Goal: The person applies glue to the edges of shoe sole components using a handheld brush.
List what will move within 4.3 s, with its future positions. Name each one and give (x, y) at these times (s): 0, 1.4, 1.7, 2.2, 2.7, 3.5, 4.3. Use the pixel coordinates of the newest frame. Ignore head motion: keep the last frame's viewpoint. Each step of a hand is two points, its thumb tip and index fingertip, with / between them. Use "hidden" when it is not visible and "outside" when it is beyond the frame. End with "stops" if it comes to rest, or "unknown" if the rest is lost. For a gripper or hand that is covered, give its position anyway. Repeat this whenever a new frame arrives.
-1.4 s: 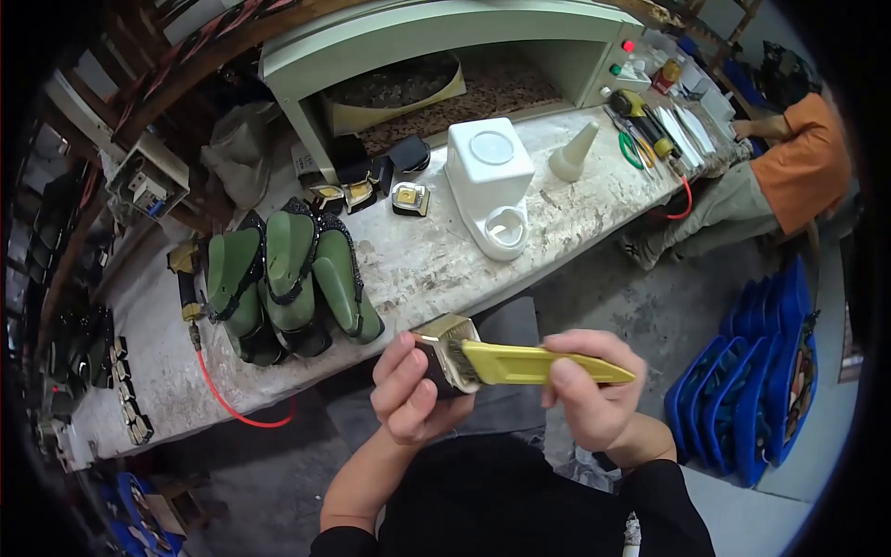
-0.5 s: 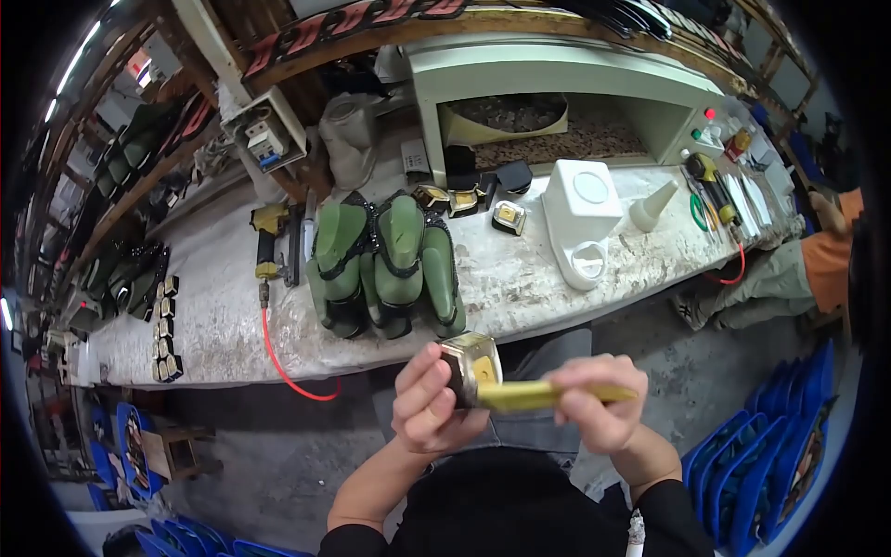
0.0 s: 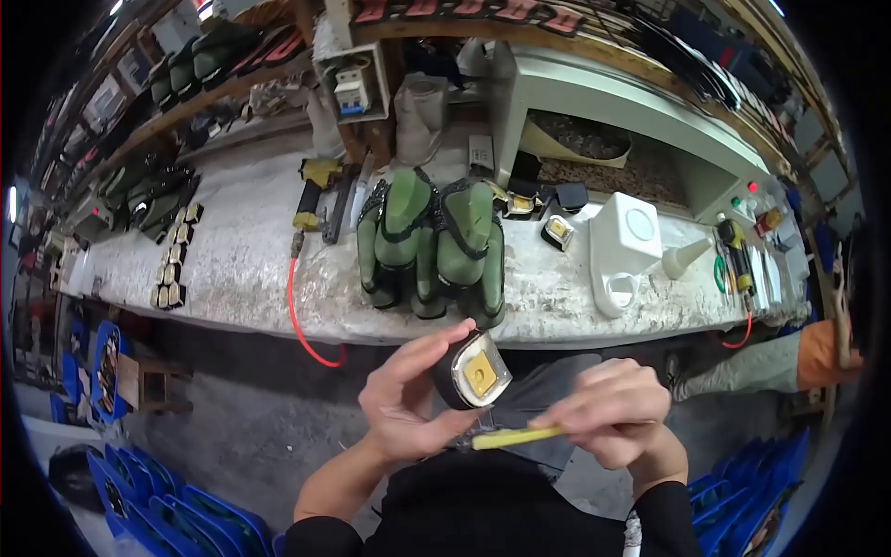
yellow glue brush: (526, 436) (460, 345) (466, 326) (493, 299) (586, 283) (692, 298) (680, 295)
black and gold shoe heel: (473, 370) (250, 267) (247, 270) (172, 256) (176, 263) (182, 273) (182, 273)
black and gold shoe heel: (523, 187) hidden hidden hidden hidden hidden (584, 273)
left hand: (480, 410)/(455, 347) (237, 278)/(240, 253) (237, 288)/(218, 274) (178, 262)/(155, 263) (175, 279)/(157, 278) (537, 207)/(533, 188) (578, 280)/(571, 270)
right hand: (567, 431)/(558, 429) (480, 363)/(474, 347) (482, 329)/(483, 312) (511, 297)/(502, 280) (605, 281)/(605, 257) (707, 308)/(701, 288) (693, 300)/(686, 282)

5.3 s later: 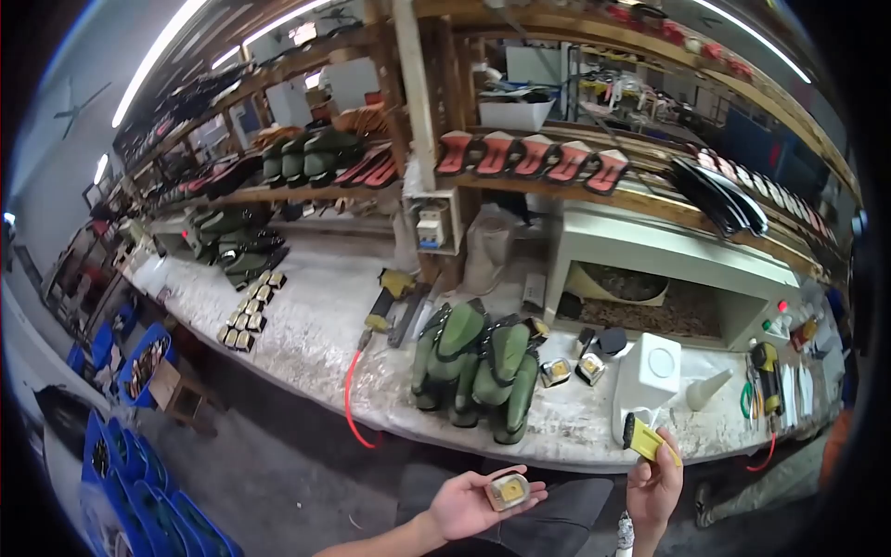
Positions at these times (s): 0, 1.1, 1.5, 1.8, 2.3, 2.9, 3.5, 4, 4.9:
yellow glue brush: (647, 441) (600, 482) (580, 505) (572, 507) (542, 524) (481, 484) (417, 497) (430, 474) (528, 430)
black and gold shoe heel: (508, 490) (514, 479) (526, 480) (517, 482) (506, 465) (452, 464) (393, 469) (349, 423) (283, 322)
left hand: (499, 477)/(532, 466) (515, 502)/(509, 446) (539, 494)/(519, 477) (526, 495)/(511, 494) (514, 478)/(496, 464) (452, 493)/(444, 429) (367, 496)/(393, 433) (330, 442)/(345, 396) (291, 331)/(260, 313)
right hand: (664, 450)/(662, 430) (620, 487)/(620, 464) (585, 516)/(589, 495) (577, 517)/(582, 499) (566, 511)/(569, 498) (524, 488)/(504, 486) (446, 491)/(427, 497) (453, 479)/(444, 481) (542, 433)/(542, 419)

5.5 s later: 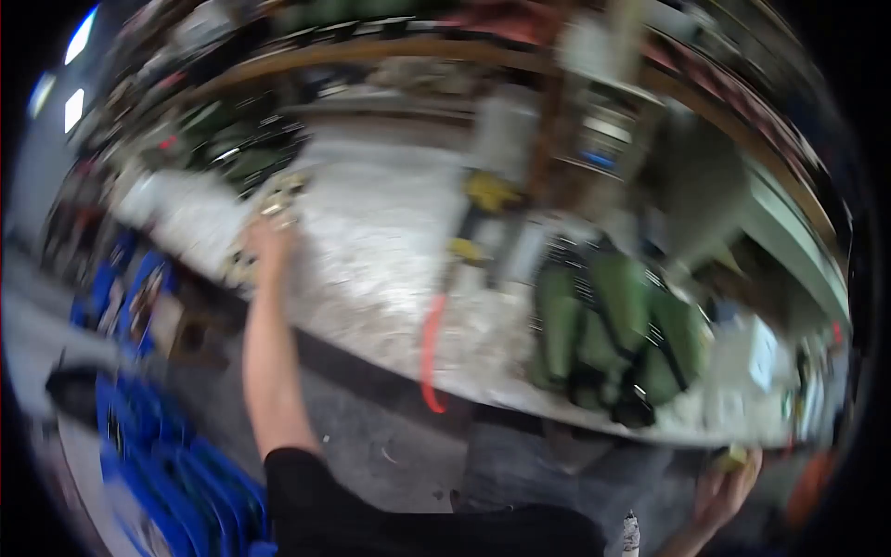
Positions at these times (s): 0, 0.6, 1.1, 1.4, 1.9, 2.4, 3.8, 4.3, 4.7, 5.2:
yellow glue brush: (729, 460) (781, 453) (759, 441) (740, 424) (742, 427) (744, 439) (723, 515) (732, 507) (712, 532) (670, 539)
black and gold shoe heel: (305, 229) (285, 225) stops
black and gold shoe heel: hidden hidden hidden (765, 413) (635, 493) (640, 492) (686, 483) (688, 482) (659, 493) (616, 509)
left hand: (288, 228)/(261, 214) (735, 349)/(735, 331) (681, 310)/(674, 297) (749, 428)/(751, 405) (634, 509)/(652, 470) (635, 497)/(651, 470) (679, 497)/(700, 516) (679, 500)/(707, 499) (652, 527)/(692, 478) (604, 549)/(648, 473)
right hand: (741, 471)/(745, 454) (787, 459)/(789, 442) (765, 442)/(764, 431) (744, 428)/(739, 420) (747, 426)/(743, 418) (741, 444)/(742, 434) (722, 523)/(734, 506) (720, 537)/(731, 530) (728, 536)/(731, 537) (708, 529)/(694, 543)

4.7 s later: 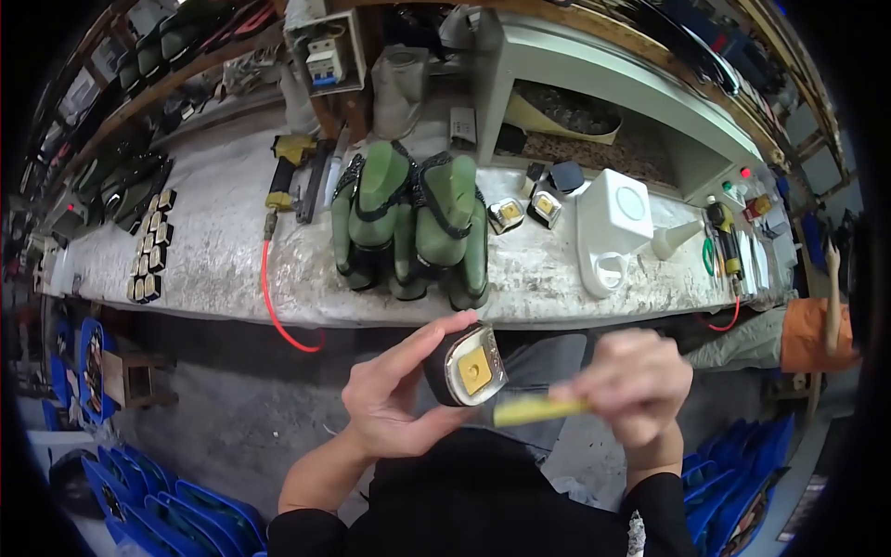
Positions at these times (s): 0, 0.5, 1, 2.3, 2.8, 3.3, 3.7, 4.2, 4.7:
yellow glue brush: (546, 408) (451, 414) (412, 389) (556, 208) (634, 238) (692, 293) (684, 322) (677, 311) (683, 303)
black and gold shoe heel: (466, 366) (417, 387) (375, 380) (171, 197) (174, 207) (178, 217) stops
black and gold shoe heel: (511, 139) (511, 139) (511, 139) (511, 139) (511, 139) (511, 139) (525, 173) (543, 222) (559, 276)
left hand: (471, 409)/(452, 328) (382, 430)/(396, 332) (324, 410)/(350, 332) (172, 206)/(149, 200) (160, 221)/(145, 213) (590, 203)/(587, 189) (530, 155)/(525, 150) (581, 270)/(581, 257) (550, 291)/(554, 258)
right hand: (589, 414)/(585, 415) (517, 400)/(488, 419) (467, 377)/(435, 394) (572, 221)/(555, 196) (641, 255)/(628, 221) (710, 304)/(706, 279) (694, 330)/(691, 309) (687, 318)/(683, 298) (693, 318)/(686, 291)

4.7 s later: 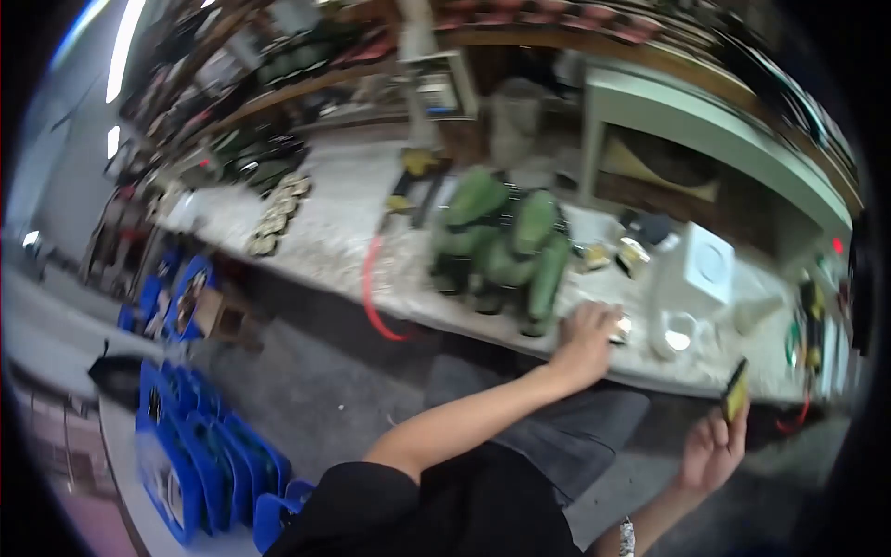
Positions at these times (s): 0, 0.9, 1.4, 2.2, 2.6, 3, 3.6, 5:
yellow glue brush: (735, 393) (597, 406) (594, 382) (470, 420) (429, 402) (433, 365) (509, 342) (735, 355)
black and gold shoe heel: (617, 329) (536, 367) (543, 354) (453, 364) (435, 366) (424, 357) (356, 228) hidden
left hand: (605, 343)/(617, 309) (544, 384)/(521, 383) (549, 371)/(531, 356) (427, 393)/(439, 313) (379, 368)/(434, 317) (370, 353)/(422, 310) (334, 228)/(334, 215) (268, 141)/(263, 134)
right hand: (740, 413)/(742, 380) (602, 423)/(609, 395) (606, 421)/(611, 400) (499, 414)/(491, 413) (478, 430)/(460, 431) (476, 378)/(458, 383) (525, 352)/(530, 329) (738, 367)/(749, 331)

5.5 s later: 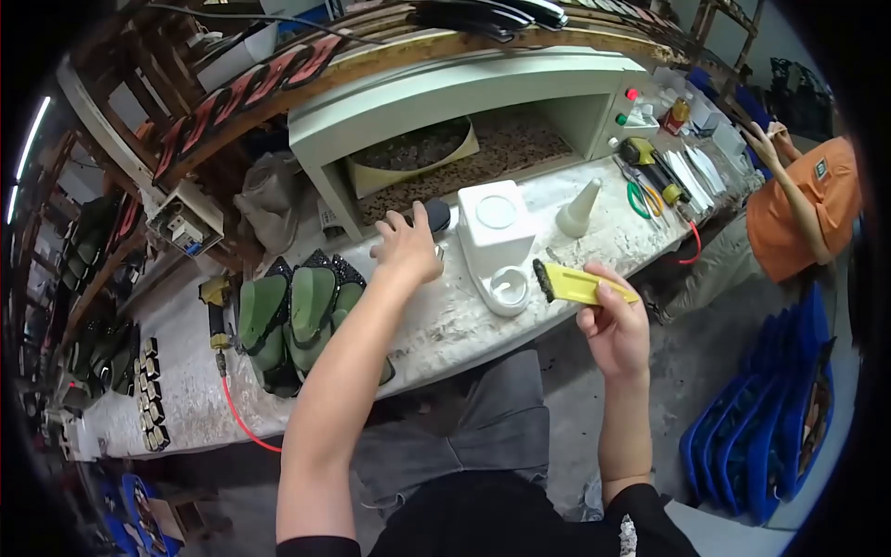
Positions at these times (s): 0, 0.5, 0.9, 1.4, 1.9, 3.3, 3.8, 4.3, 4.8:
yellow glue brush: (581, 285) (562, 288) (510, 284) (523, 296) (549, 360) (369, 449) (322, 499) (296, 506) (305, 444)
black and gold shoe heel: (434, 216) (417, 260) (424, 420) (417, 398) (435, 376) (362, 423) (331, 449) (317, 466) (193, 394)
left hand: (421, 256)/(410, 222) (438, 283)/(415, 244) (426, 441)/(406, 391) (421, 417)/(396, 372) (442, 391)/(404, 370) (363, 455)/(301, 434) (316, 493)/(273, 417) (269, 502)/(277, 429) (183, 410)/(174, 387)
right hand: (601, 288)/(588, 266) (573, 289)/(563, 275) (516, 281)/(509, 278) (524, 283)/(518, 278) (573, 362)/(563, 335) (404, 449)/(376, 452) (343, 497)/(342, 500) (314, 493)/(306, 509) (307, 441)/(308, 427)

